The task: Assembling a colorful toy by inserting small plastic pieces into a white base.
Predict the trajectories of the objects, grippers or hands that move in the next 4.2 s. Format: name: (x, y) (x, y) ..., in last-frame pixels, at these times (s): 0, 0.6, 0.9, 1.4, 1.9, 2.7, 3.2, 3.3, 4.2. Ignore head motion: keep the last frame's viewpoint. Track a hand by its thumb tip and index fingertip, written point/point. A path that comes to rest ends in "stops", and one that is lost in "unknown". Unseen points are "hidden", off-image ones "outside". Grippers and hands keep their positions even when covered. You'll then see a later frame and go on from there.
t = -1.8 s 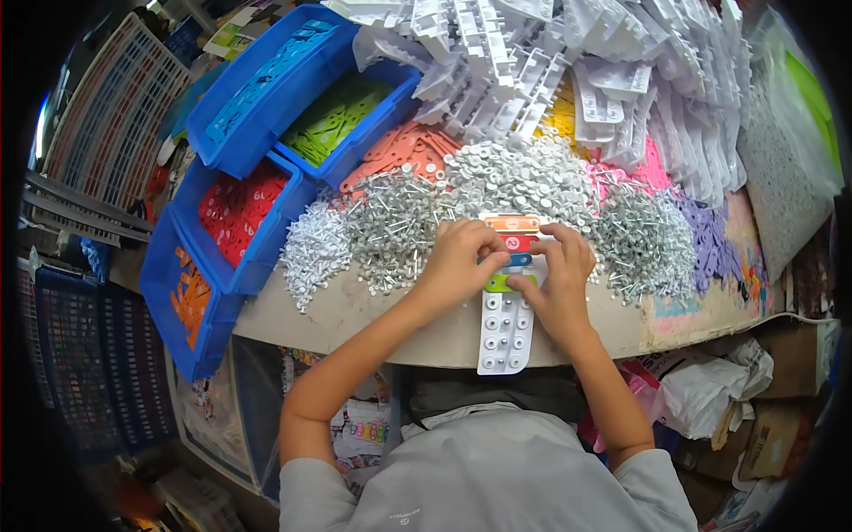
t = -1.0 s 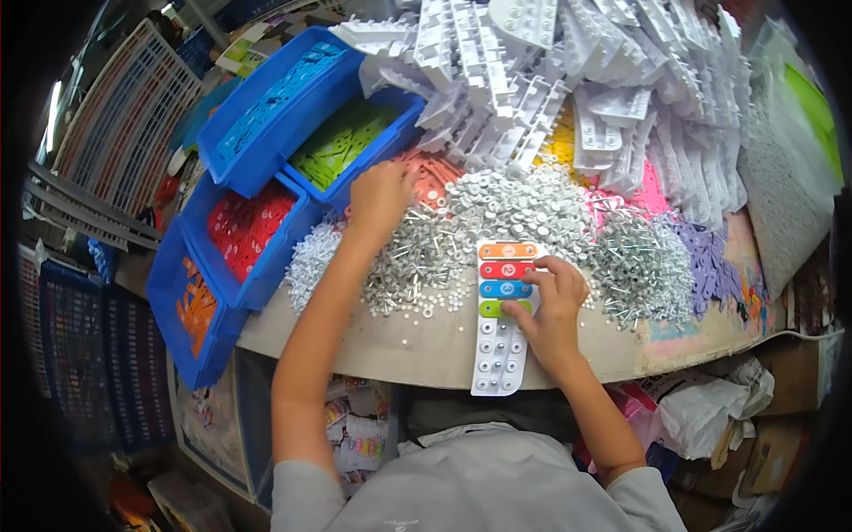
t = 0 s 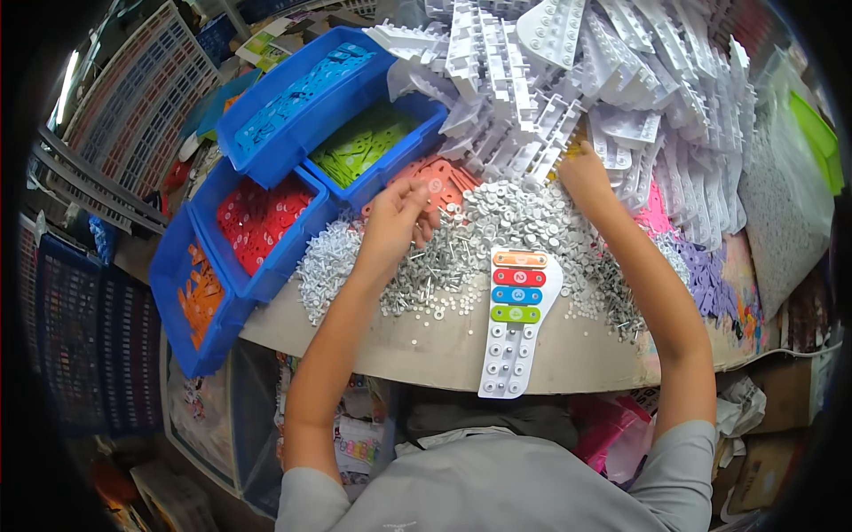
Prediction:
salmon xylophone bar: (429, 207) (443, 300) (468, 323) (495, 312) (517, 326) stops
yellow xylophone bar: hidden hidden (590, 155) (573, 330) (576, 342) (514, 356) (508, 349) stops
left hand: (430, 185)/(434, 202) (453, 312)/(454, 306) (466, 322)/(476, 316) (488, 317)/(492, 314) (507, 324)/(499, 318) (505, 328)/(492, 304) (488, 353)/(473, 321) (485, 357)/(470, 322) (496, 403)/(490, 351)
right hand: (571, 177)/(573, 181) (576, 170)/(577, 164) (593, 164)/(595, 159) (583, 325)/(581, 323) (584, 351)/(586, 341) (535, 360)/(537, 355) (527, 349)/(537, 350) (531, 350)/(541, 352) (655, 229)/(656, 225)

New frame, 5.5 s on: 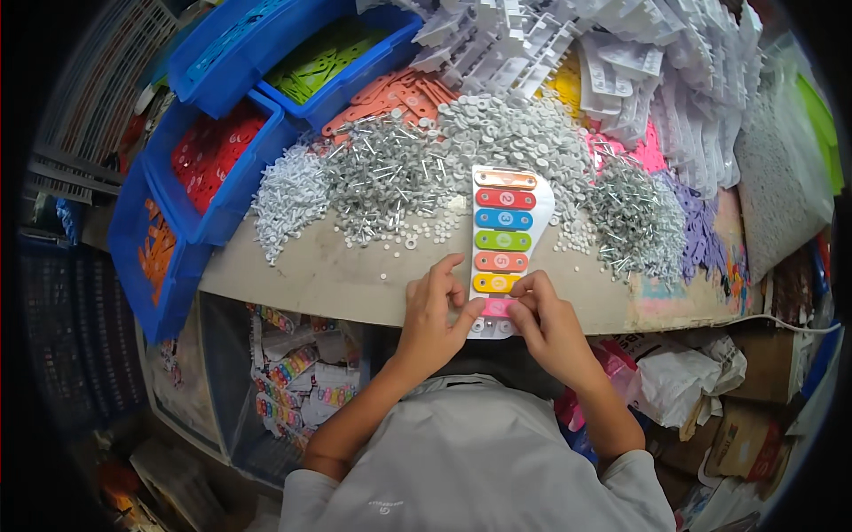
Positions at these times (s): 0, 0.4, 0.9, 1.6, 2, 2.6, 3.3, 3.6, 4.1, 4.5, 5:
purple xylophone bar: hidden hidden (701, 271) (612, 296) (493, 331) stops
left hand: (477, 302)/(462, 260) (469, 303)/(459, 261) (453, 295)/(445, 262) (456, 301)/(450, 268) (475, 326)/(469, 287) (483, 322)/(477, 282) (482, 323)/(475, 282) (484, 324)/(477, 283) (471, 320)/(465, 283) (285, 233)/(280, 232) (296, 230)/(290, 232)
right hand: (514, 309)/(518, 302) (508, 306)/(520, 303) (699, 276)/(701, 267) (625, 293)/(629, 285) (500, 322)/(514, 325) (514, 318)/(535, 325) (513, 313)/(529, 326) (518, 324)/(526, 330) (529, 315)/(535, 315) (545, 295)/(545, 305) (655, 285)/(657, 284)

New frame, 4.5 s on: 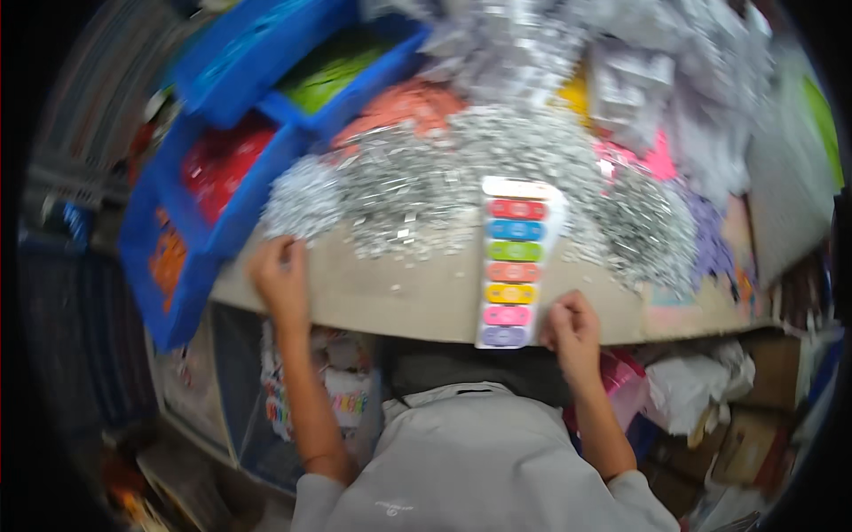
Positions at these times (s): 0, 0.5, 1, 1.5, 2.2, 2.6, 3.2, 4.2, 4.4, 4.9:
small white pin: hidden hidden (300, 240) (350, 236) (504, 179) (512, 187) (506, 189) (496, 188) stops
small white pin: hidden (673, 290) (650, 287) (558, 192) (543, 184) (541, 191) stops
left hand: (296, 242)/(291, 241) (307, 239)/(301, 241) (303, 243)/(298, 243) (347, 230)/(348, 227) (502, 175)/(501, 180) (509, 192)/(484, 194) (513, 188)/(494, 185) (309, 240)/(306, 236) (322, 241)/(318, 235) (331, 239)/(323, 238)
right hand: (555, 305)/(554, 315) (664, 292)/(666, 292) (643, 285)/(643, 292) (558, 191)/(562, 199) (544, 188)/(556, 188) (545, 187)/(565, 194) (543, 191)/(563, 199) (652, 280)/(658, 273) (652, 280)/(657, 279) (654, 278)/(663, 273)

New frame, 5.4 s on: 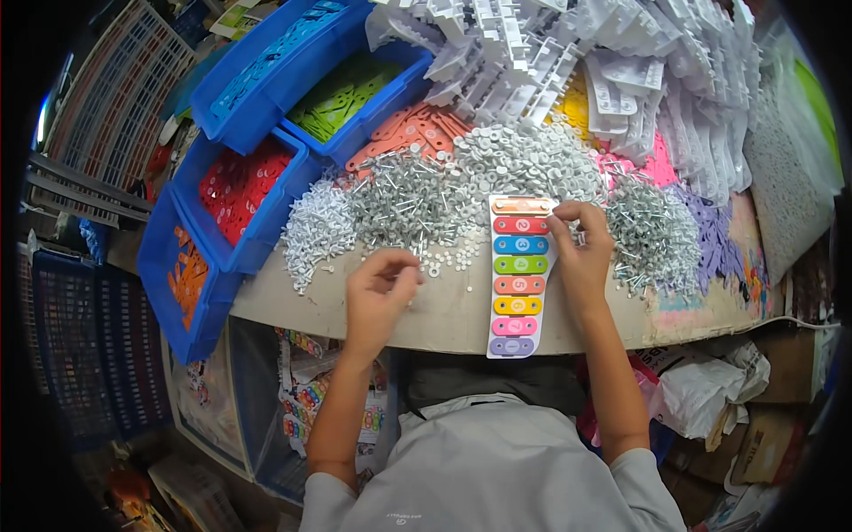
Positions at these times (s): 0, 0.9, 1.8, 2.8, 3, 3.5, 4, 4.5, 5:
small white pin: (417, 267) (500, 224) stops
small white pin: hidden hidden hidden (324, 256) (337, 249) (500, 241) stops
small white pin: hidden hidden hidden (678, 295) (649, 285) (544, 243) stops
left hand: (407, 266)/(409, 260) (506, 219)/(492, 215) (447, 227)/(438, 210) (337, 261)/(330, 254) (346, 257)/(344, 254) (494, 245)/(500, 242) (508, 240)/(500, 230) (520, 243)/(502, 220) (495, 244)/(479, 218)
right hand: (553, 221)/(560, 220) (545, 222)/(567, 210) (608, 245)/(615, 231) (675, 293)/(679, 293) (643, 286)/(644, 287) (551, 241)/(548, 244) (547, 238)/(571, 225) (541, 241)/(557, 212) (581, 246)/(589, 221)

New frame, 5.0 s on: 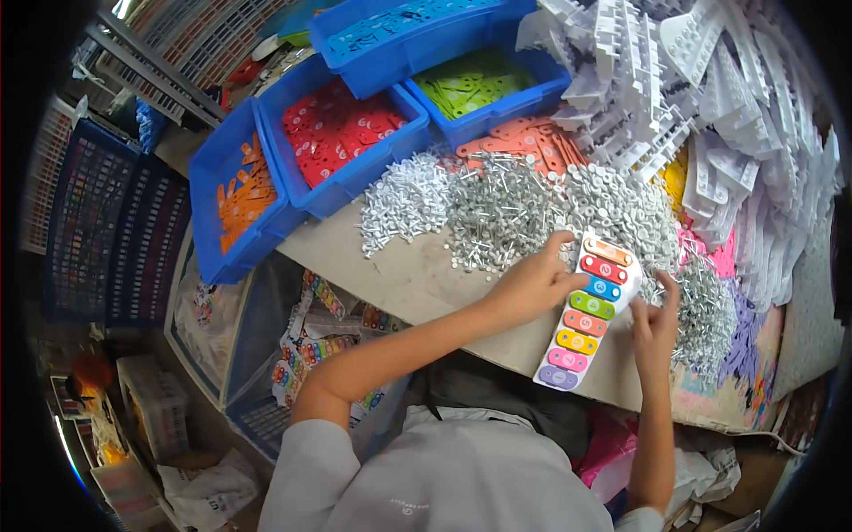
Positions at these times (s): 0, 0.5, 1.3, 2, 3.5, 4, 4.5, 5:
small white pin: hidden hidden (624, 322) (611, 311) stops
small white pin: hidden hidden hidden hidden hidden (698, 376) (616, 339) (605, 330)
left hand: (573, 276)/(565, 246) (411, 239)/(409, 237) (560, 295)/(565, 295) (577, 288)/(563, 274) (427, 285)/(430, 284) (415, 243)/(413, 238) (414, 234)/(409, 233) (518, 291)/(517, 289)
right hand: (640, 304)/(654, 285) (696, 369)/(702, 365) (623, 327)/(621, 331) (610, 308)/(610, 314) (687, 366)/(686, 370) (703, 377)/(698, 380) (616, 342)/(614, 350) (607, 330)/(605, 342)

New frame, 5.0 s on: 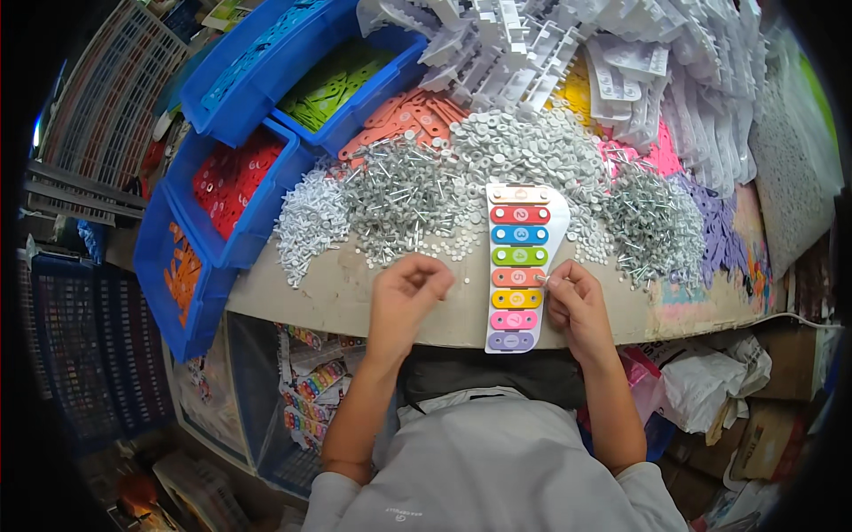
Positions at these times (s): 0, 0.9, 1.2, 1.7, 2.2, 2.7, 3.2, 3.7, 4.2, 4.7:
small white pin: (445, 271) (502, 277) stops
small white pin: hidden hidden hidden hidden hidden (350, 251) (503, 296) (506, 298) (508, 297) (518, 294)
small white pin: hidden hidden hidden hidden hidden (683, 275) (661, 282) (547, 290) (540, 299) (549, 296)
left hand: (438, 270)/(439, 268) (506, 274)/(488, 252) (525, 274)/(505, 241) (527, 274)/(513, 235) (342, 252)/(340, 246) (357, 261)/(354, 255) (495, 304)/(501, 296) (507, 298)/(491, 272) (511, 299)/(493, 284) (530, 296)/(526, 270)
right hand: (551, 275)/(554, 288) (540, 274)/(548, 276) (537, 275)/(545, 298) (543, 272)/(543, 288) (684, 277)/(695, 267) (683, 278)/(685, 274) (663, 284)/(665, 274) (550, 295)/(558, 295) (544, 305)/(553, 300) (546, 291)/(550, 291)

